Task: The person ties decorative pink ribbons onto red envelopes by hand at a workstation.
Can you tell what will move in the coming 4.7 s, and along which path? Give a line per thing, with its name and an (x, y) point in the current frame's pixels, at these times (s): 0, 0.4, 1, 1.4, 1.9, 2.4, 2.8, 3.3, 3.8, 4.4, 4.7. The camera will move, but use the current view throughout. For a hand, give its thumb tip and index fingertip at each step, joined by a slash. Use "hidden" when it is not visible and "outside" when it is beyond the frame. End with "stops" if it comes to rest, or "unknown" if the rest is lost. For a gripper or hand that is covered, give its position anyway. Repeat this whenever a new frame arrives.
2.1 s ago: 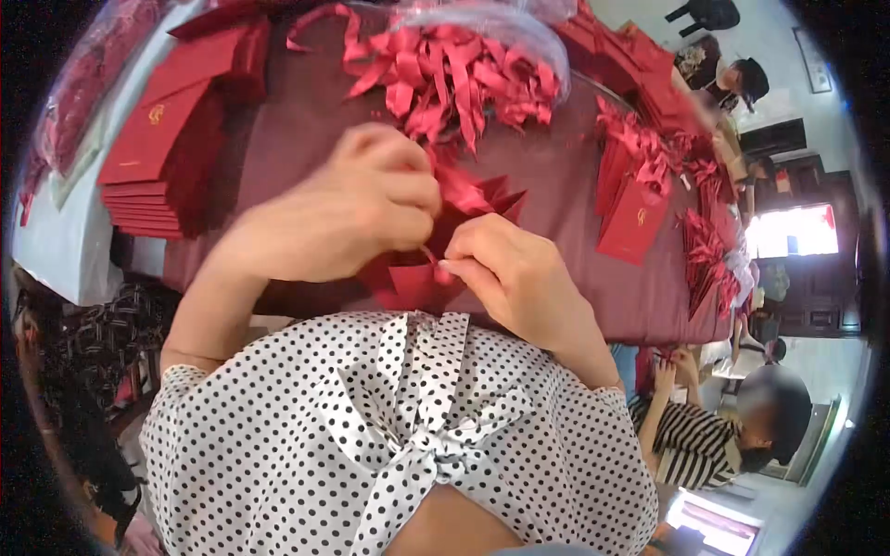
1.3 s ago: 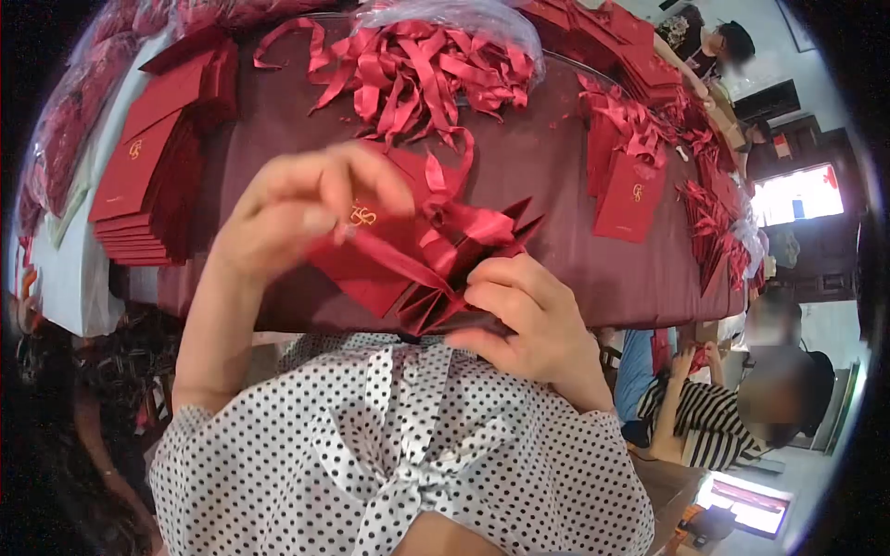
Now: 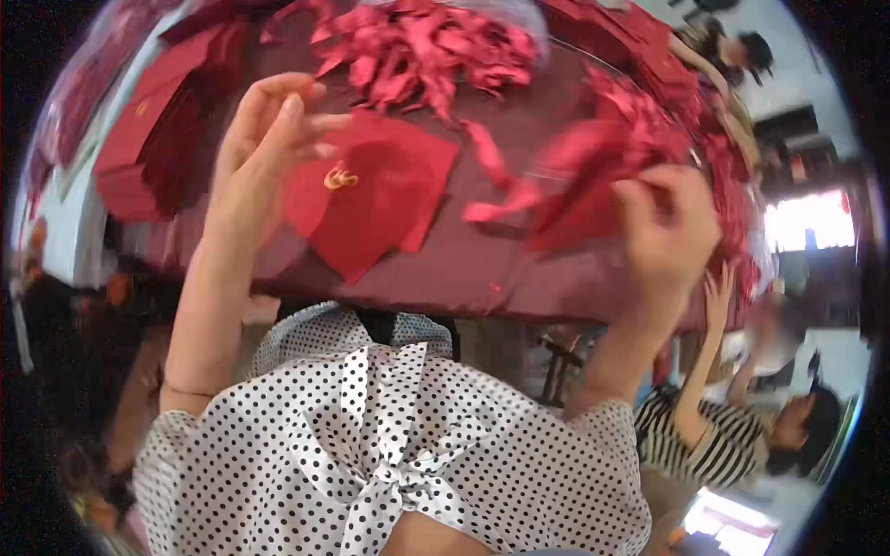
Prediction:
red paper gift bag with gold logo: (591, 197) (625, 174) (595, 222) (629, 190) (603, 130) hidden hidden hidden hidden (632, 215) (632, 215)
pink satin ribbon: (584, 143) (612, 91) (626, 143) (653, 138) hidden hidden hidden hidden hidden hidden hidden
pink satin ribbon: (494, 174) (536, 149) (525, 136) (529, 93) hidden hidden hidden hidden hidden hidden hidden
left hand: (291, 96)/(312, 86) (219, 322)/(225, 330) (479, 169)/(472, 137) (482, 82)/(493, 72) (199, 192)/(206, 181) (254, 343)/(258, 343) (292, 247)/(295, 242) (282, 162)/(286, 156) (311, 173)/(315, 166) (310, 259)/(313, 253) (270, 291)/(272, 285)
right hand: (615, 178)/(642, 177) (647, 119)/(654, 117) (598, 175)/(618, 180) (661, 154)/(681, 168) (574, 85)/(575, 79) (222, 270)/(179, 230) (224, 276)/(180, 222) (225, 272)/(183, 219) (215, 271)/(181, 217) (216, 273)/(178, 217) (206, 276)/(178, 215)

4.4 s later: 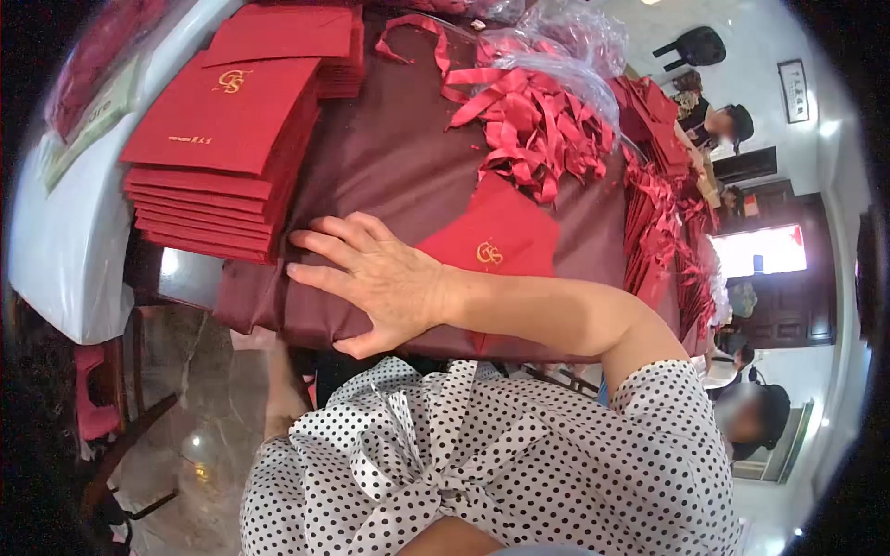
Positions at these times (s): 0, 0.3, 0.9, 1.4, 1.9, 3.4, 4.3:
red paper gift bag with gold logo: (487, 253) (487, 253) (490, 272) (508, 273) (505, 269) (508, 266) (542, 278)
pink satin ribbon: hidden hidden hidden (582, 197) (586, 178) hidden (590, 230)
left hand: (354, 298)/(354, 290) (307, 330)/(306, 322) (453, 311)/(444, 297) (496, 238)/(493, 213) (514, 137)/(507, 136) (524, 221)/(520, 211) (564, 216)/(553, 229)
right hand: (348, 341)/(297, 270) (342, 348)/(299, 268) (520, 253)/(532, 223) (592, 220)/(594, 207) (611, 175)/(610, 167) (577, 216)/(581, 211) (570, 231)/(563, 218)

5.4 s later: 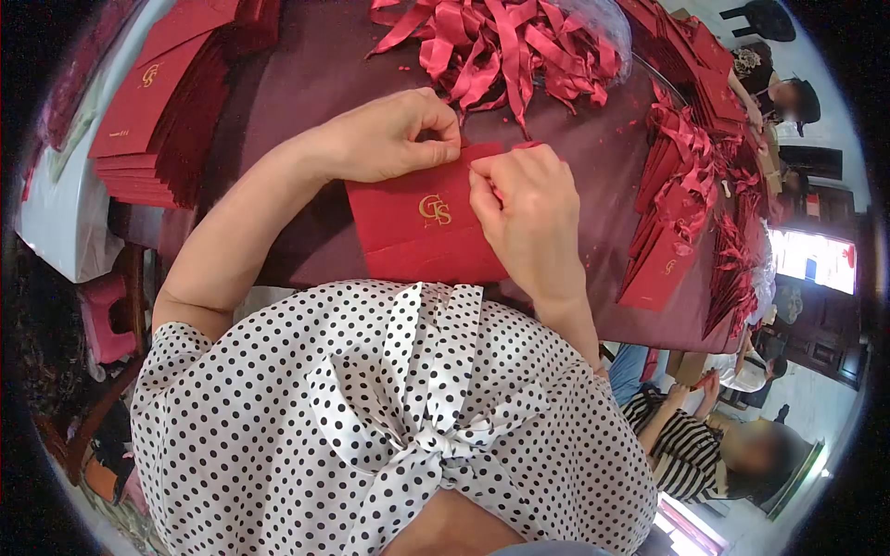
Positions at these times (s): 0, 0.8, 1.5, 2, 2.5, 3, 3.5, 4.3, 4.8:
red paper gift bag with gold logo: (431, 220) (446, 227) (449, 225) (439, 223) (480, 214) (477, 201) (486, 205) (470, 218) (458, 216)
pink satin ribbon: (526, 146) (542, 147) (504, 143) (504, 169) (498, 129) (618, 199) (585, 193) (536, 168) (516, 173)
left hand: (446, 161)/(438, 152) (461, 170)/(467, 151) (478, 164)/(472, 163) (465, 139)/(464, 146) (455, 184)/(437, 161) (447, 159)/(431, 135) (469, 146)/(443, 136) (473, 115)/(470, 138) (473, 114)/(456, 137)
right hand: (476, 181)/(485, 176) (482, 182)/(492, 168) (490, 177)/(498, 162) (470, 185)/(487, 153) (515, 167)/(530, 143) (652, 335)/(673, 295) (643, 183)/(609, 156) (492, 163)/(492, 150) (474, 162)/(477, 161)

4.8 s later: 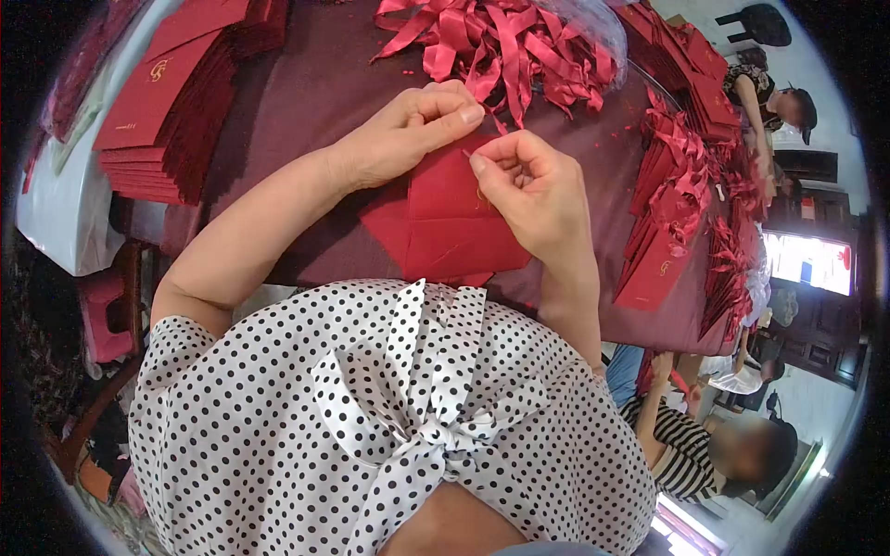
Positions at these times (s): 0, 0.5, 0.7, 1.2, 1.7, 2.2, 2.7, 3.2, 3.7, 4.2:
red paper gift bag with gold logo: (462, 214) (462, 225) (462, 227) (471, 243) (476, 243) (510, 232) (568, 138) (466, 229) (446, 183) (439, 185)
pink satin ribbon: (517, 174) (505, 102) (500, 124) (492, 144) (510, 143) (489, 153) (631, 60) (500, 129) (453, 78) (451, 87)
pink satin ribbon: hidden hidden hidden hidden hidden hidden hidden hidden (583, 92) (689, 157)
left hand: (477, 117)/(460, 139) (485, 135)/(464, 137) (455, 163)/(454, 164) (437, 223)/(440, 217) (442, 207)/(449, 207) (424, 105)/(459, 59) outside (480, 188)/(478, 141) (444, 127)/(432, 121) (442, 120)/(434, 119)
right hand: (477, 163)/(480, 162) (467, 164)/(486, 143) (463, 190)/(483, 176) (466, 226)/(479, 205) (483, 212)/(494, 204) (482, 245)/(519, 199) (698, 131)/(645, 96) (521, 128)/(488, 129) (584, 106)/(589, 107) (753, 232)/(734, 191)

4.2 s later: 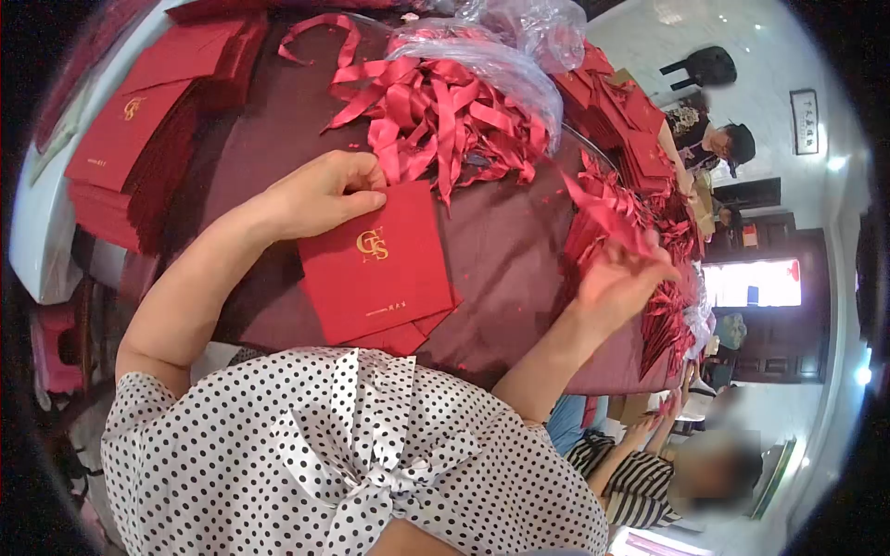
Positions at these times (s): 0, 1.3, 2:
red paper gift bag with gold logo: (375, 260) (364, 281) (353, 297)
pink satin ribbon: (612, 222) (484, 257) (491, 257)
left hand: (380, 199)/(374, 198) (380, 214)/(375, 209) (365, 236)/(360, 225)
right hand: (676, 282)/(655, 249) (399, 219)/(409, 208) (381, 256)/(395, 234)

